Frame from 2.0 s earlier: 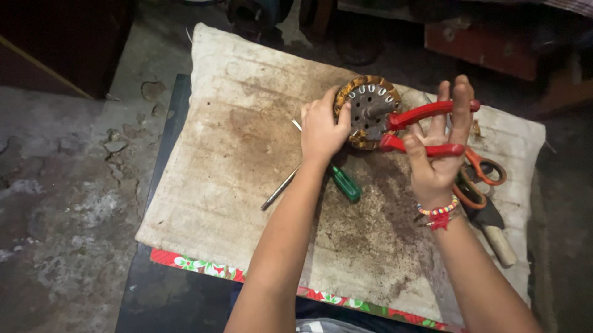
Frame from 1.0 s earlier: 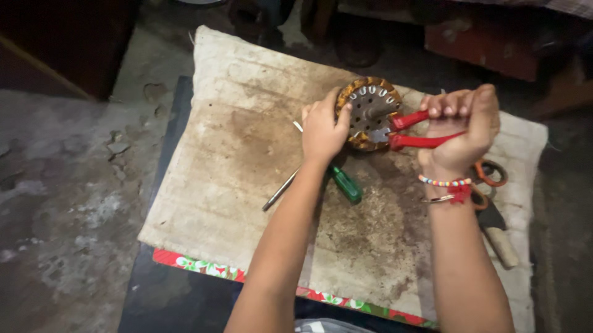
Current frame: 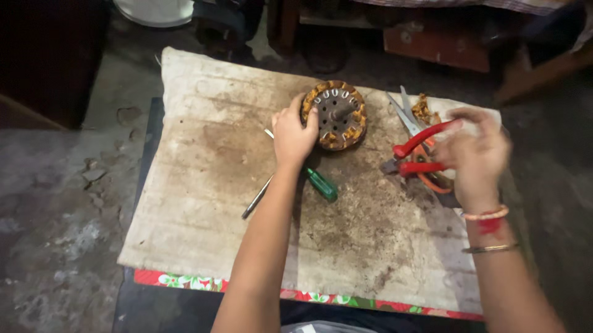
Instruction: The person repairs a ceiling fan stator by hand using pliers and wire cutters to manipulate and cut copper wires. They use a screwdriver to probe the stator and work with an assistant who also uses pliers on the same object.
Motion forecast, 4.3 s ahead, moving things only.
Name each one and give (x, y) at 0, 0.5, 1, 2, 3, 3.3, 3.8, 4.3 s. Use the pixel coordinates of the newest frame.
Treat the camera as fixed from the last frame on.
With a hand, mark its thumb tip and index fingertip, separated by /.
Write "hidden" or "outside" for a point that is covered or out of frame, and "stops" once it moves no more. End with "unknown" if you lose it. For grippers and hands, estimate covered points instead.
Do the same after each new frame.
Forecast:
red-handled cutting pliers: (417, 156) (423, 154) (459, 139) (424, 166) (398, 147) (379, 149) (399, 152) (381, 120)
orange-handled scissors: (420, 143) (420, 143) (420, 143) (420, 143) (400, 122) (404, 126) stops
right hand: (458, 133)/(454, 113) (419, 143)/(421, 143) (491, 121)/(470, 156) (418, 151)/(409, 166) (407, 131)/(389, 114) (378, 121)/(360, 127) (399, 136)/(393, 132) (390, 131)/(407, 74)

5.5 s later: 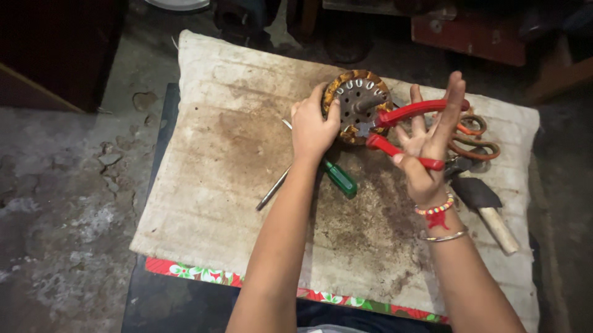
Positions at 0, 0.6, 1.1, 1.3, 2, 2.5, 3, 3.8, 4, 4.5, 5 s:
red-handled cutting pliers: (398, 132) (400, 132) (400, 123) (399, 119) (406, 126) (451, 159) (422, 161) (456, 153) (455, 154) (438, 149) (438, 149)
left hand: (336, 102)/(326, 84) (336, 103)/(326, 85) (336, 101)/(325, 84) (336, 101)/(327, 84) (334, 102)/(323, 86) (335, 104)/(325, 87) (340, 105)/(326, 85) (349, 130)/(344, 79) (343, 126)/(341, 82) (355, 131)/(352, 98) (349, 133)/(352, 99)
right hand: (398, 158)/(459, 95) (400, 163)/(455, 89) (423, 116)/(451, 83) (442, 97)/(429, 93) (441, 116)/(442, 94) (467, 146)/(485, 123) (434, 163)/(416, 146) (456, 160)/(460, 148) (457, 161)/(468, 141) (381, 153)/(378, 141) (358, 141)/(367, 141)

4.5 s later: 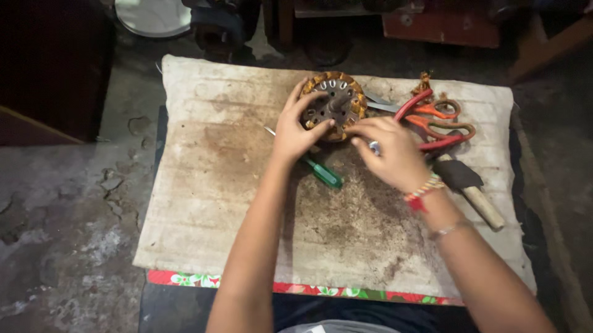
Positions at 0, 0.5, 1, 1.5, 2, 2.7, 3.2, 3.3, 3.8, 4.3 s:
red-handled cutting pliers: (412, 129) (412, 129) (412, 129) (400, 128) (396, 125) (388, 99) (364, 118) (362, 123) (372, 127) (368, 126)
left hand: (330, 124)/(323, 94) (325, 127)/(323, 95) (323, 116)/(319, 98) (323, 116)/(318, 96) (327, 121)/(320, 98) (315, 118)/(319, 81) (312, 116)/(292, 66) (314, 116)/(291, 67) (313, 118)/(297, 76) (292, 106)/(303, 85)
right hand: (354, 141)/(350, 131) (334, 133)/(343, 132) (430, 145)/(437, 155) (416, 123)/(442, 126) (377, 119)/(428, 103) (388, 72)/(435, 54) (369, 101)/(409, 85) (366, 115)/(404, 97) (390, 125)/(382, 106) (368, 142)/(377, 94)

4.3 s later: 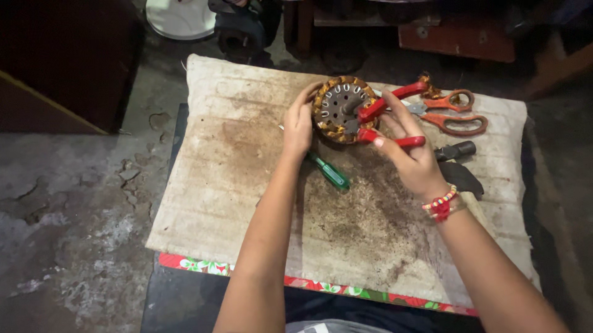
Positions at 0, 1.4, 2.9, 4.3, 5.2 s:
red-handled cutting pliers: (380, 122) (383, 108) (379, 107) (379, 122) (374, 114)
left hand: (308, 104)/(319, 84) (318, 100)/(312, 94) stops
right hand: (379, 139)/(390, 93) (381, 88)/(386, 79) (385, 112)/(386, 76) (368, 140)/(390, 70) (350, 133)/(387, 63)

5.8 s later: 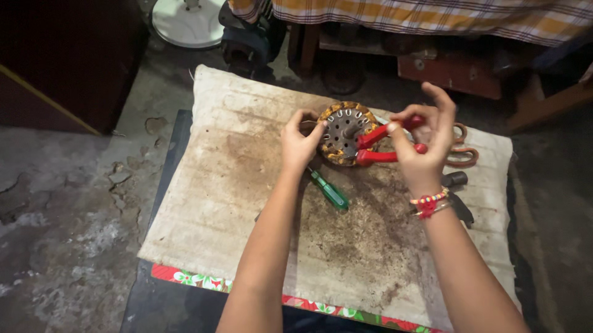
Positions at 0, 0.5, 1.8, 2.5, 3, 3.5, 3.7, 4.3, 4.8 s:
red-handled cutting pliers: (381, 146) (373, 147) (371, 140) (373, 144) (373, 147) (368, 147) (353, 150) (321, 158) (348, 154)
right hand: (391, 124)/(426, 87) (371, 157)/(393, 103) (378, 127)/(391, 87) (371, 150)/(381, 108) (383, 136)/(377, 127) (355, 128)/(357, 96) (336, 132)/(338, 111) (265, 172)/(267, 170) (330, 174)/(319, 166)

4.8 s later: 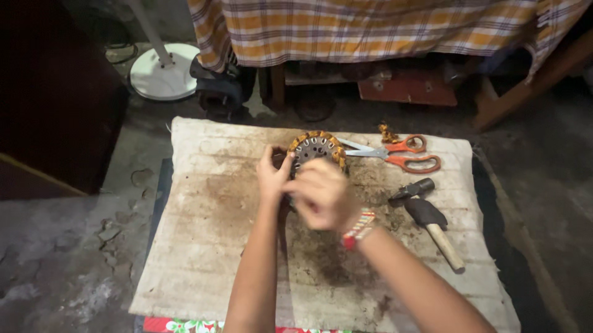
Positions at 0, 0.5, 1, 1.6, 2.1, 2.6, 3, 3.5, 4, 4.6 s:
red-handled cutting pliers: (316, 172) (341, 165) (323, 164) (345, 157) (332, 161) (317, 172) (309, 192) (318, 191) (331, 159) (348, 201)
right hand: (300, 193)/(288, 187) (356, 145)/(364, 113) (317, 167)/(321, 143) (357, 130)/(366, 130) (321, 177)/(351, 142) (304, 189)/(330, 154) (293, 195)/(315, 170) (294, 193)/(314, 173) (326, 144)/(334, 125) (332, 226)/(340, 197)

